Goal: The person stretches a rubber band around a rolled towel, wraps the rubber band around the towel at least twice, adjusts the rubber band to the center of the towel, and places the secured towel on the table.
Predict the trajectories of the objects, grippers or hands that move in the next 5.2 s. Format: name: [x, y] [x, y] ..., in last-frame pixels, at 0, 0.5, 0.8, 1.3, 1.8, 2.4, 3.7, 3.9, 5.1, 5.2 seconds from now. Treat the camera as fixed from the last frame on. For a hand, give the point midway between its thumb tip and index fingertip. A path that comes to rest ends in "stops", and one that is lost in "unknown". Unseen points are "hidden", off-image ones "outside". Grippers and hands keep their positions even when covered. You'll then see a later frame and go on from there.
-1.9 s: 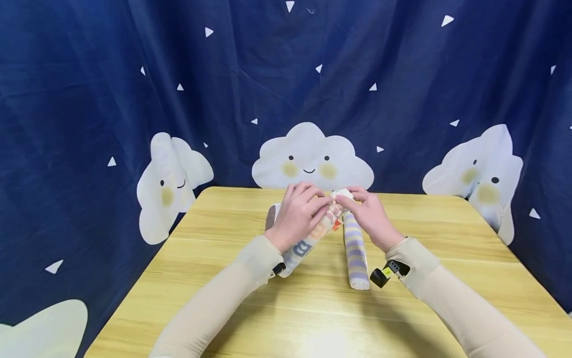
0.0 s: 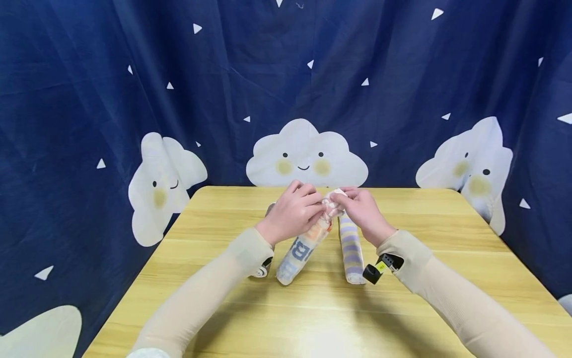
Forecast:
rolled white towel with letters: [311, 239] [319, 241] [309, 244] [314, 240] [315, 237] [324, 238] [316, 241] [316, 243] [316, 242] [319, 238]
left hand: [325, 209] [317, 236] [316, 225] [325, 215] [320, 211] [321, 213] [326, 210] [327, 211] [307, 234] unknown

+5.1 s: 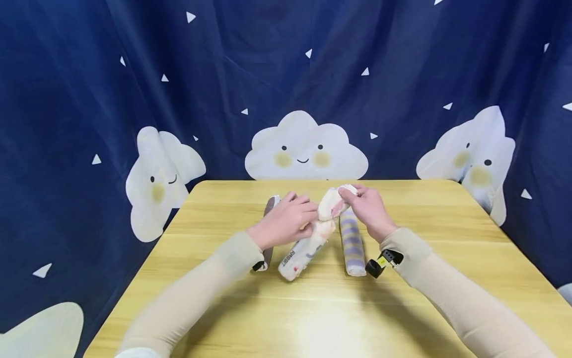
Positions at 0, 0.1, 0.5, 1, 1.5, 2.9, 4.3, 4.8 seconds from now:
rolled white towel with letters: [316, 237] [319, 233] [321, 236] [330, 198] [329, 203] [329, 235] [327, 203] [323, 217]

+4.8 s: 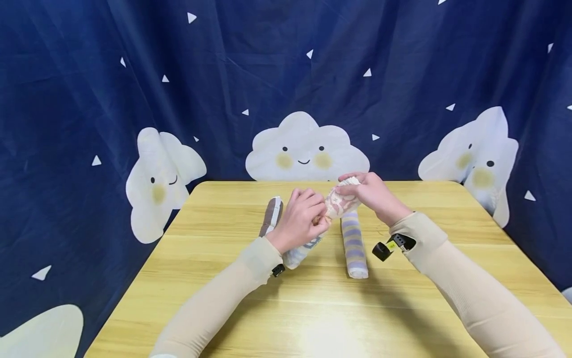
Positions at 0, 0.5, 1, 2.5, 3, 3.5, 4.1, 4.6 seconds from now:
rolled white towel with letters: [325, 219] [326, 224] [330, 215] [330, 210] [331, 209] [325, 237] [320, 231] [318, 231]
left hand: [318, 217] [319, 229] [328, 208] [327, 202] [324, 206] [326, 222] [316, 224] [313, 224]
right hand: [335, 188] [342, 186] [347, 180] [335, 184] [346, 186] [341, 216] [350, 216] [347, 215]

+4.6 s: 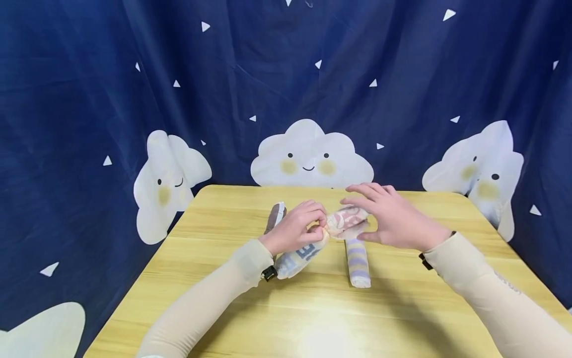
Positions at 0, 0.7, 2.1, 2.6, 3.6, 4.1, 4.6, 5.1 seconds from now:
rolled white towel with letters: [323, 237] [332, 246] [338, 250] [338, 246] [345, 241] [344, 246] [341, 251] [330, 247]
thin rubber band: [326, 231] [336, 232] [342, 229] [340, 235] [347, 229] [346, 234] [344, 244] hidden
left hand: [317, 229] [332, 231] [332, 231] [324, 242] [338, 230] [335, 234] [330, 252] unknown
right hand: [351, 222] [355, 211] [355, 204] [359, 204] [350, 206] [355, 205] [358, 210] [352, 214]

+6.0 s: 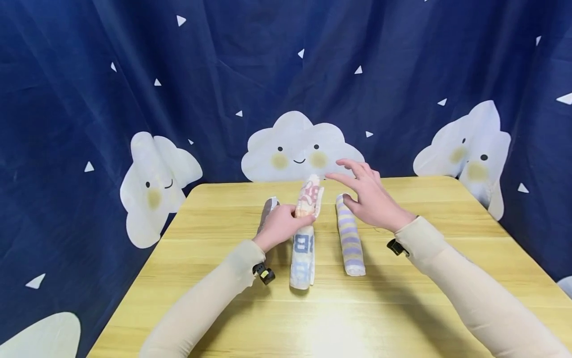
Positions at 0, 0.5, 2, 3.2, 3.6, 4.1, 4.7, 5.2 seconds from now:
rolled white towel with letters: [305, 233] [295, 235] [294, 235] [293, 224] stops
left hand: [307, 221] [297, 222] [297, 222] [342, 220] [347, 217] [355, 214] stops
right hand: [335, 187] [346, 193] [362, 212] [372, 223] [374, 225] [376, 227] stops

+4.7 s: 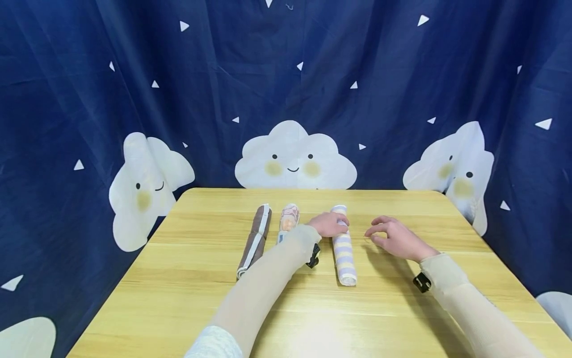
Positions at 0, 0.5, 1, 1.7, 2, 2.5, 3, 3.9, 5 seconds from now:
rolled purple striped towel: [343, 245] [342, 242] [338, 237] [336, 232] [333, 232] [329, 233] [327, 233] [328, 235] [325, 249]
thin rubber band: hidden hidden [371, 241] [369, 240] [369, 242] [365, 242] [368, 251] [365, 256] [341, 202]
left hand: [348, 228] [347, 227] [344, 218] [345, 210] [343, 212] [338, 213] [337, 214] [337, 214] [346, 235]
right hand: [369, 237] [370, 236] [371, 235] [369, 244] [374, 247] [367, 246] [373, 253] [368, 259] [337, 209]

